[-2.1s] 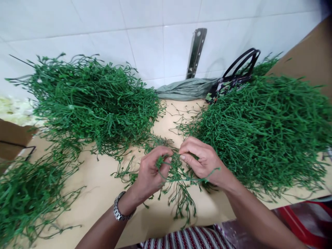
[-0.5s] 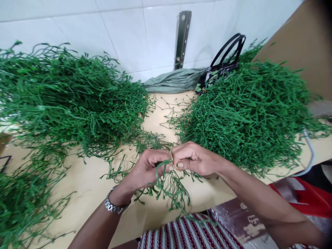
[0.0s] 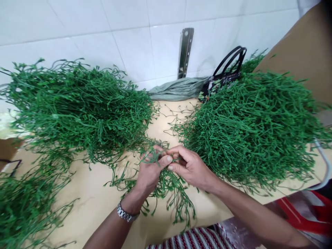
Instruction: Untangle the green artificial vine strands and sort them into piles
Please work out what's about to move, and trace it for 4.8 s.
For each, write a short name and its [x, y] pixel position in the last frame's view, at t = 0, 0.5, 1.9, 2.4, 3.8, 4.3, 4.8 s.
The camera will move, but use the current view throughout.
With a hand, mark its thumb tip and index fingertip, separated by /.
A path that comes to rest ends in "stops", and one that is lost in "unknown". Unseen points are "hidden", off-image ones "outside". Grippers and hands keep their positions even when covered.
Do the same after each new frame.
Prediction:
green artificial vine strand: [157, 158] [170, 173] [162, 163] [161, 166] [163, 176] [168, 180] [169, 181]
left hand: [174, 157]/[167, 159] [173, 163]/[172, 165] [170, 160]/[169, 158] [171, 171]/[170, 164] [176, 185]/[163, 192] [175, 189]/[159, 196] [175, 189]/[158, 195]
right hand: [169, 165]/[166, 156] [176, 162]/[173, 162] [168, 168]/[169, 166] [171, 172]/[173, 176] [175, 180]/[177, 186] [171, 187]/[173, 188] [170, 187]/[176, 190]

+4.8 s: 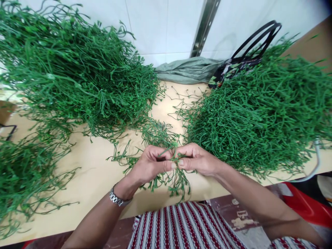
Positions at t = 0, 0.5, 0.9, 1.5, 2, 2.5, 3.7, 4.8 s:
green artificial vine strand: [175, 158] [172, 162] [167, 165] [157, 146] [162, 143] [168, 148] [154, 137] [164, 140]
left hand: [181, 165]/[163, 169] [181, 173]/[166, 178] [174, 168]/[166, 174] [168, 147]/[166, 144] [168, 148]/[163, 146] [172, 150]/[162, 152] [161, 139]/[160, 146] [168, 149]/[166, 141]
right hand: [176, 164]/[180, 167] [176, 170]/[182, 173] [186, 174]/[190, 179] [166, 148]/[168, 151] [164, 149]/[165, 150] [171, 152]/[172, 155] [175, 143]/[175, 151] [168, 147]/[170, 151]

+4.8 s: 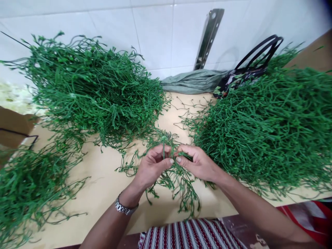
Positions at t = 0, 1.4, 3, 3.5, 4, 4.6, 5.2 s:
green artificial vine strand: [171, 152] [164, 163] [165, 156] [139, 142] [148, 141] [154, 145] [157, 151]
left hand: [176, 162]/[173, 153] [171, 159]/[172, 166] [174, 169]/[172, 176] [155, 152]/[154, 159] [165, 152]/[162, 155] [175, 155]/[176, 151] [172, 158]/[170, 148]
right hand: [176, 159]/[177, 163] [174, 161]/[173, 160] [181, 172]/[186, 176] [245, 129]/[241, 136] [234, 126]/[239, 116] [196, 156]/[189, 145] [175, 157]/[171, 149]

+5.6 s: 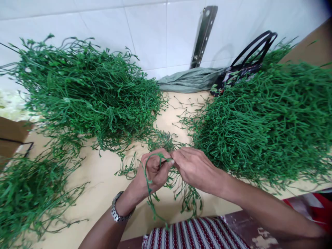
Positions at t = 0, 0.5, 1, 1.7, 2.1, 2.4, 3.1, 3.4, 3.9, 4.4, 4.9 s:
green artificial vine strand: [156, 163] [158, 161] [136, 142] [152, 140] [172, 137] [167, 148] [164, 142] [164, 142] [162, 140] [155, 148] [160, 139]
left hand: [174, 161]/[173, 173] [175, 169]/[172, 176] [151, 143]/[154, 155] [147, 141]/[154, 134] [174, 166]/[185, 159] [167, 153]/[167, 157] [162, 150]/[160, 151] [167, 150]/[163, 155] [165, 151]/[161, 156] [160, 144]/[155, 150] [162, 148]/[157, 150]
right hand: [177, 159]/[174, 164] [176, 187]/[184, 195] [179, 147]/[176, 155] [172, 147]/[170, 148] [180, 140]/[179, 146] [173, 151]/[172, 151] [170, 150]/[169, 149] [169, 153]/[168, 152] [166, 154]/[169, 159] [166, 166]/[171, 173] [168, 150]/[168, 151]

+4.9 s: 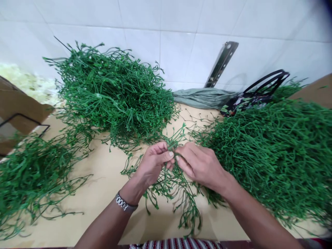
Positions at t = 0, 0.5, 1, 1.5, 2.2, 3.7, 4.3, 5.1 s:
green artificial vine strand: [175, 145] [177, 151] [178, 151] [180, 158] [179, 163] [198, 164] [197, 173] [192, 179]
left hand: [177, 153]/[170, 154] [178, 158]/[171, 151] [180, 156]/[175, 152] [185, 169]/[178, 161] [183, 167]/[177, 165] [190, 161]/[187, 160] [197, 172]/[192, 176] [187, 180]/[179, 191]
right hand: [181, 157]/[180, 158] [179, 162]/[177, 161] [179, 161]/[177, 161] [179, 166]/[182, 168] [181, 169]/[186, 177] [248, 148]/[239, 143] [199, 172]/[195, 172] [200, 172]/[199, 180]

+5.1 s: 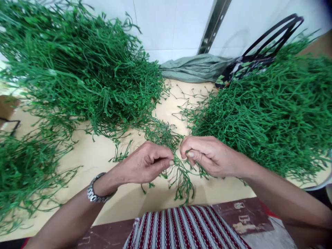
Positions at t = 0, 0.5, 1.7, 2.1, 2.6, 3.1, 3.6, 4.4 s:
green artificial vine strand: [179, 160] [175, 148] [169, 142] [171, 151] [171, 151] [171, 146] [173, 150] [171, 152]
left hand: [173, 162]/[165, 175] [175, 149]/[174, 161] [170, 145]/[167, 144] [171, 155]/[163, 163] [169, 155]/[165, 164] [167, 147]/[165, 159] [166, 148]/[170, 151] [170, 154]/[172, 153]
right hand: [187, 153]/[186, 161] [177, 147]/[172, 145] [169, 147]/[168, 146] [173, 152]/[175, 157] [176, 146]/[176, 151] [171, 151]/[170, 148] [172, 152]/[177, 156] [173, 153]/[167, 144]

